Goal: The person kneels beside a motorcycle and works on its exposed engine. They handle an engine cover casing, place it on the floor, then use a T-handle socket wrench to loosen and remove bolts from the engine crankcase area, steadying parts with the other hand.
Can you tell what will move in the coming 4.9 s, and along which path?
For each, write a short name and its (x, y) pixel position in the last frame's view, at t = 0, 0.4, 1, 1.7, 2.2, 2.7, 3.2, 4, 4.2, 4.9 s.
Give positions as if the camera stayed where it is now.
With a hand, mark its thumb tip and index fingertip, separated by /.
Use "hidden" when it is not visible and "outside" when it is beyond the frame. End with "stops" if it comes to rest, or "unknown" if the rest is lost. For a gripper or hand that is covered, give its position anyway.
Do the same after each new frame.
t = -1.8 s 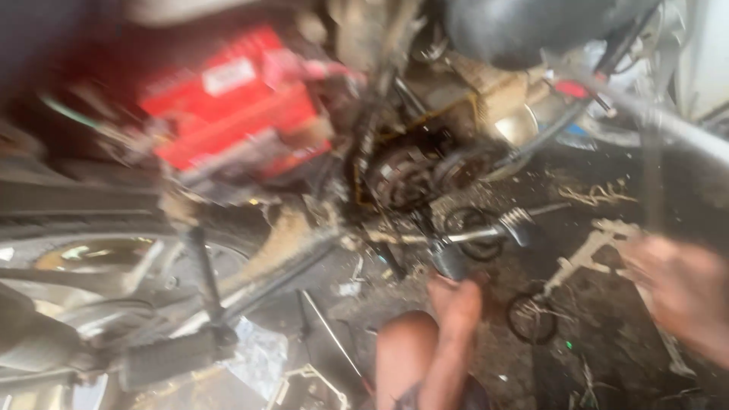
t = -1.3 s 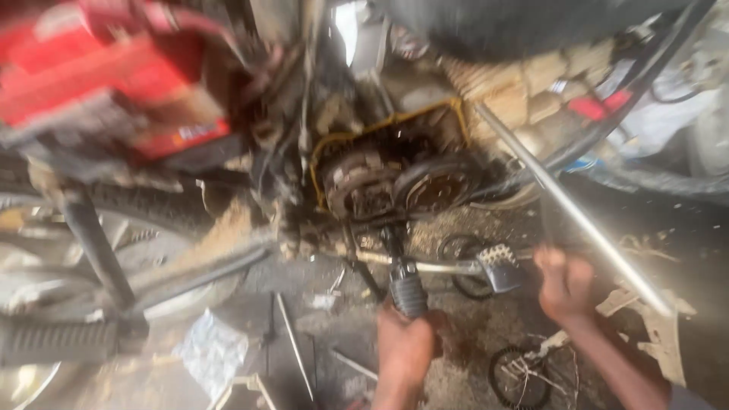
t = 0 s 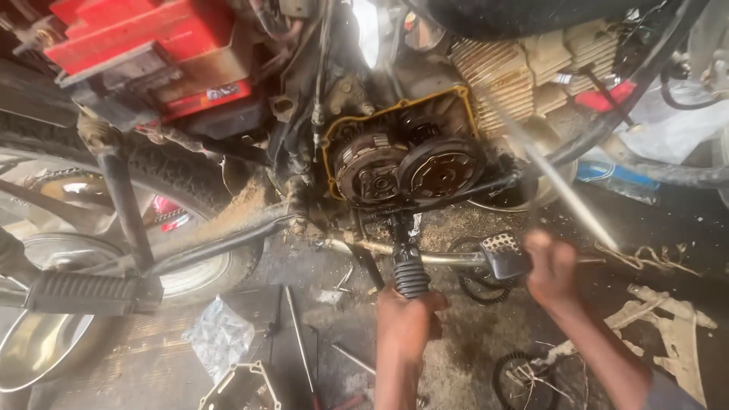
steel T-handle socket wrench: (532, 182) (547, 194) (518, 183) (519, 202) (514, 192) (504, 184) (503, 192) (516, 197) (505, 183) (479, 174)
right hand: (540, 243)/(532, 265) (544, 240)/(536, 261) (536, 237)/(531, 257) (535, 248)/(526, 262) (525, 244)/(523, 265) (530, 239)/(519, 264) (529, 239)/(521, 259) (534, 234)/(530, 253) (538, 226)/(537, 245) (527, 218)/(527, 240)

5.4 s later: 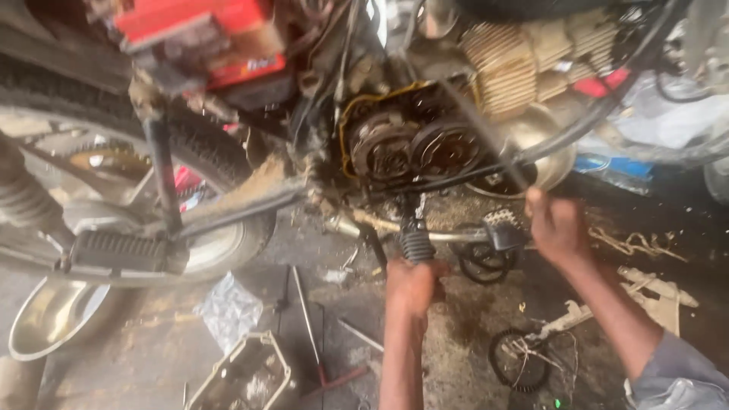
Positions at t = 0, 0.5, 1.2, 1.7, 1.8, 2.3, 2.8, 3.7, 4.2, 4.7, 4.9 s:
steel T-handle socket wrench: (501, 157) (506, 186) (510, 200) (509, 201) (499, 197) (497, 188) (492, 188) (492, 230) (496, 228) (497, 225) (494, 220)
right hand: (541, 202)/(534, 228) (527, 246)/(519, 270) (522, 248)/(514, 264) (521, 242)/(513, 260) (518, 240)/(509, 259) (516, 232)/(506, 246) (514, 234)/(505, 247) (506, 251)/(499, 266) (508, 257)/(493, 271) (504, 258)/(488, 278) (502, 256)/(488, 276)

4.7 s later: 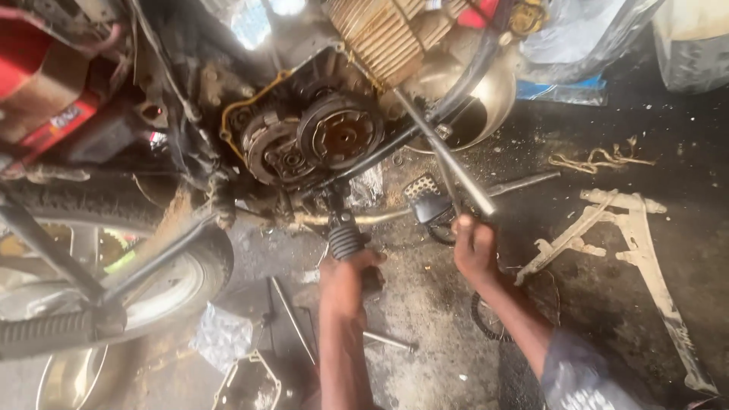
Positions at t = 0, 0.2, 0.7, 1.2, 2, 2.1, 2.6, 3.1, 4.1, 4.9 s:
steel T-handle socket wrench: (447, 180) (441, 176) (445, 169) (433, 157) (430, 159) (433, 156) (429, 165) (424, 156) (427, 170) (434, 183)

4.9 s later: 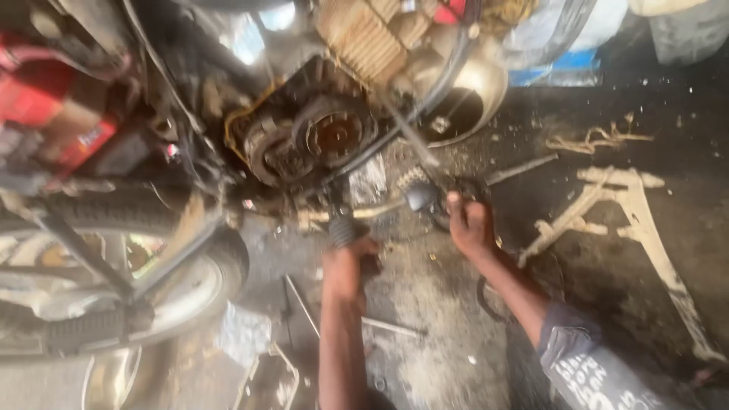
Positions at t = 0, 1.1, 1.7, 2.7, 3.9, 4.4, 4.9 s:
steel T-handle socket wrench: (426, 157) (419, 144) (420, 146) (414, 137) (373, 90) (353, 93) (351, 101)
right hand: (450, 186)/(450, 206) (454, 189)/(455, 215) (457, 192)/(461, 221) (455, 193)/(454, 219) (434, 116)/(469, 132) (420, 111)/(451, 121) (418, 120)/(446, 130)

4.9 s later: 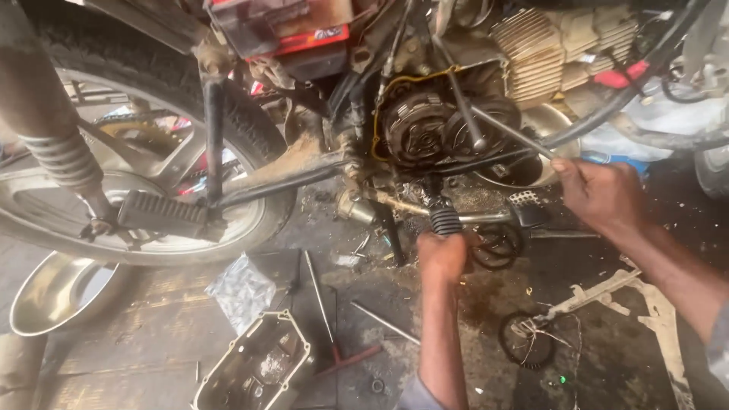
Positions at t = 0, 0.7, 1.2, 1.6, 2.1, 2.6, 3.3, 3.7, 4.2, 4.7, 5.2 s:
steel T-handle socket wrench: (501, 126) (485, 136) (479, 142) (548, 126) (507, 138) (507, 137) (485, 115) (475, 135) (479, 134) (475, 144) (481, 134)
right hand: (562, 169)/(573, 188) (553, 172)/(553, 182) (543, 177)/(552, 195) (572, 170)/(577, 195) (548, 180)/(549, 198) (553, 180)/(556, 203) (536, 163)/(542, 192) (539, 170)/(537, 189) (541, 178)/(534, 188) (535, 182)/(530, 198) (536, 181)/(532, 192)

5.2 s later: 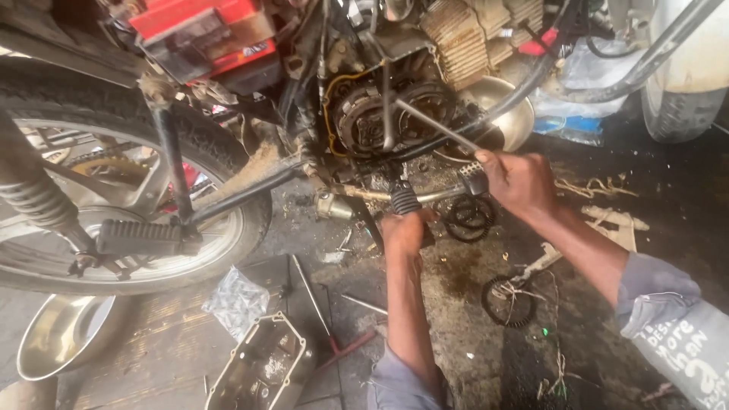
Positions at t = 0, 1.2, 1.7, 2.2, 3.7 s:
steel T-handle socket wrench: (426, 120) (423, 115) (422, 119) (417, 116) (561, 117)
left hand: (428, 218)/(425, 215) (427, 218)/(426, 215) (430, 218)/(426, 217) (424, 221)/(426, 220) (427, 65)/(417, 53)
right hand: (482, 155)/(484, 166) (477, 151)/(486, 174) (480, 153)/(488, 174) (481, 155)/(490, 178) (560, 191)/(523, 211)

